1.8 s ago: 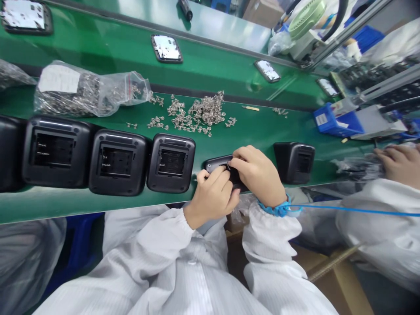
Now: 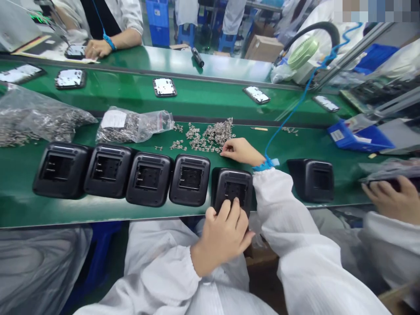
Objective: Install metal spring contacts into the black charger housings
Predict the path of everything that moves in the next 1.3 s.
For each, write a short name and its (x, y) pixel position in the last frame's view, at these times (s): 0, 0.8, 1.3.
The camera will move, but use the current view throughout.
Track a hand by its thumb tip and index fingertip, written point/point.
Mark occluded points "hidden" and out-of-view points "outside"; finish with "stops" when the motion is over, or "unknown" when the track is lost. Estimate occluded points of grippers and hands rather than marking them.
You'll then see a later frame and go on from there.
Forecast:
small metal spring contacts: (222, 151) (241, 177) (243, 199)
left hand: (252, 230)/(243, 210) (247, 184)/(239, 162) (235, 206)/(242, 206)
right hand: (222, 153)/(226, 154) (251, 174)/(251, 178) (248, 207)/(253, 217)

